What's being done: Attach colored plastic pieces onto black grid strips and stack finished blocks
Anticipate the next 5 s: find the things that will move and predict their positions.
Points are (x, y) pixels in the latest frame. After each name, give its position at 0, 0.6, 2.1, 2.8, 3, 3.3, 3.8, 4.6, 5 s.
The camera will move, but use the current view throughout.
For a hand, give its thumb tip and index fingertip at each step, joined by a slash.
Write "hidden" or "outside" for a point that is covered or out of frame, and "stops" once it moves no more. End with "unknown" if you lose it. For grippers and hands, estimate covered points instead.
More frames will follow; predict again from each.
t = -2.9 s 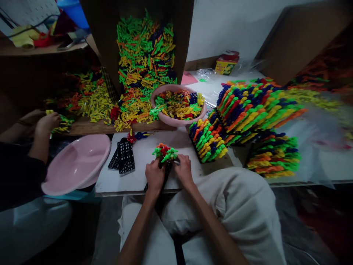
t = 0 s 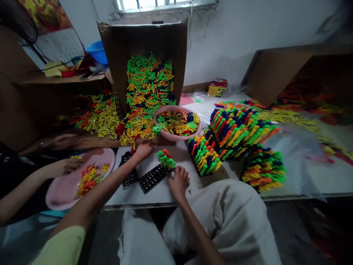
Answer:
black grid strip with colored pieces: (154, 176) (163, 184) (155, 182) (165, 186) (166, 186) (165, 183) stops
dark blue plastic pieces: hidden (148, 166) (168, 169) (174, 163) stops
bunch of red plastic pieces: (133, 149) (133, 149) (133, 149) (134, 149) (135, 149) (135, 148) (155, 238) (165, 216) (180, 196)
left hand: (149, 149)/(153, 146) (152, 180)/(151, 176) (164, 177)/(166, 178) (138, 145)/(136, 145) (138, 142)/(137, 143) (132, 153)/(130, 159) (161, 190)/(160, 190) (147, 207)/(148, 201) (171, 211)/(169, 203)
right hand: (170, 172)/(172, 168) (172, 176)/(172, 170) (170, 171)/(168, 167) (172, 173)/(177, 171) (170, 178)/(171, 175) (169, 178)/(169, 176) (169, 178)/(168, 174) (163, 211)/(158, 209) (180, 195)/(182, 193)

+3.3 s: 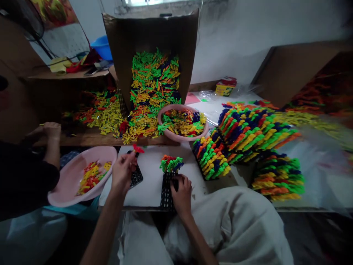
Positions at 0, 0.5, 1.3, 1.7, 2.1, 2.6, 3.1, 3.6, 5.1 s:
bunch of red plastic pieces: (138, 149) (157, 247) (167, 224) (186, 206) (185, 209) (182, 212) (159, 184) (162, 168) (165, 167)
left hand: (135, 154)/(132, 160) (164, 194)/(163, 194) (149, 213)/(150, 206) (175, 221)/(173, 212) (172, 217)/(171, 215) (172, 223)/(177, 227) (167, 191)/(169, 188) (167, 172)/(165, 171) (168, 172)/(165, 172)
right hand: (173, 181)/(172, 179) (172, 181)/(172, 177) (165, 218)/(161, 215) (186, 205)/(188, 202) (182, 209)/(183, 207) (182, 205)/(181, 198) (182, 163)/(179, 156) (167, 155)/(165, 157) (169, 159)/(168, 154)

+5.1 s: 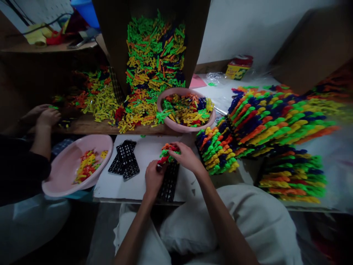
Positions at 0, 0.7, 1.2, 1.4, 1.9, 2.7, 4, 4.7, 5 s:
black grid strip with colored pieces: (169, 179) (169, 179) (170, 176) (170, 176) (170, 176) (170, 176) (171, 175) (171, 176) (165, 172)
bunch of green plastic pieces: hidden hidden hidden hidden hidden (129, 135) (174, 155) (172, 157) (170, 156)
bunch of yellow plastic pieces: hidden hidden hidden hidden hidden (149, 113) (194, 170) (184, 169) (186, 169)
left hand: (166, 164)/(164, 164) (165, 163)/(165, 161) (166, 165)/(163, 160) (153, 148)/(147, 140) (174, 113)/(171, 111) (120, 137)/(121, 140) (171, 168)/(173, 165) (172, 163)/(170, 168) (173, 161)/(171, 165)
right hand: (169, 151)/(168, 145) (175, 138)/(176, 133) (188, 127)/(187, 105) (191, 128)/(186, 108) (189, 119)/(184, 109) (149, 118)/(151, 117) (192, 173)/(190, 172) (185, 174)/(185, 171) (184, 175)/(187, 171)

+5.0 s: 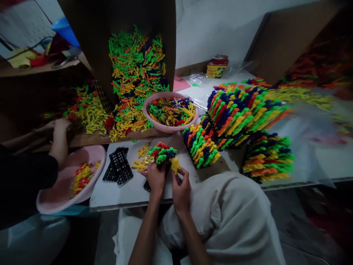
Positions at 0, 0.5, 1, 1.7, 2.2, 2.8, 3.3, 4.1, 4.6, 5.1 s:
black grid strip with colored pieces: (158, 172) (159, 171) (163, 170) (164, 180) (165, 179) (161, 181) stops
bunch of yellow plastic pieces: (175, 166) (174, 170) (177, 171) (171, 162) (171, 160) (169, 162) stops
bundle of yellow plastic pieces: (143, 150) (143, 150) (143, 150) (143, 150) (143, 150) (159, 181) (167, 144) (159, 126) (136, 130) (145, 126)
bundle of green plastic pieces: hidden hidden hidden hidden hidden hidden hidden (132, 136) (133, 152) (124, 174)
left hand: (164, 160)/(163, 165) (162, 163)/(162, 165) (156, 180)/(153, 172) (162, 187)/(157, 180) (148, 163)/(152, 158) (148, 191)/(157, 184) (153, 157)/(151, 146) (133, 140)/(134, 144) (128, 154)/(128, 154) (131, 174)/(132, 172)
right hand: (175, 172)/(178, 168) (173, 173)/(173, 169) (172, 170)/(175, 174) (170, 165)/(172, 168) (169, 164)/(173, 167) (161, 178)/(157, 177) (162, 148)/(163, 145) (153, 130)/(157, 126) (136, 132)/(134, 123) unknown

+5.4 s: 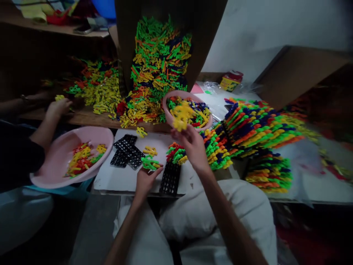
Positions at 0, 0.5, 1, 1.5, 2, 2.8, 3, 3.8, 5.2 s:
bundle of yellow plastic pieces: (181, 118) (181, 165) (181, 165) (178, 161) (178, 162) (180, 162) (180, 163) (163, 164) (180, 162)
bundle of green plastic pieces: (150, 163) (167, 162) (164, 171) (156, 169) (163, 160) (167, 158) (172, 157) (177, 158) hidden
left hand: (163, 167)/(160, 165) (169, 165)/(167, 165) (168, 168)/(169, 166) (166, 166)/(163, 166) (168, 164)/(164, 165) (168, 163)/(166, 163) (169, 163)/(168, 162) (171, 170)/(168, 169) (177, 166)/(173, 171)
right hand: (174, 133)/(173, 130) (176, 171)/(177, 172) (176, 171)/(175, 171) (175, 166)/(174, 166) (175, 166)/(174, 166) (174, 167)/(175, 167) (175, 168)/(175, 168) (185, 170)/(185, 160) (195, 160)/(187, 161)

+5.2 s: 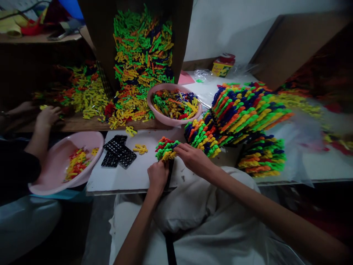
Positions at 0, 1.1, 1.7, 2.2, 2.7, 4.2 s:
left hand: (167, 161)/(164, 166) (165, 161)/(163, 164) (153, 163)/(154, 162) (151, 172)/(154, 167) (149, 159)/(150, 153) (139, 118)/(136, 113)
right hand: (180, 153)/(173, 154) (174, 151)/(174, 151) (175, 119)/(181, 97) (178, 120)/(177, 102) (178, 119)/(174, 105) (176, 99)/(177, 88)

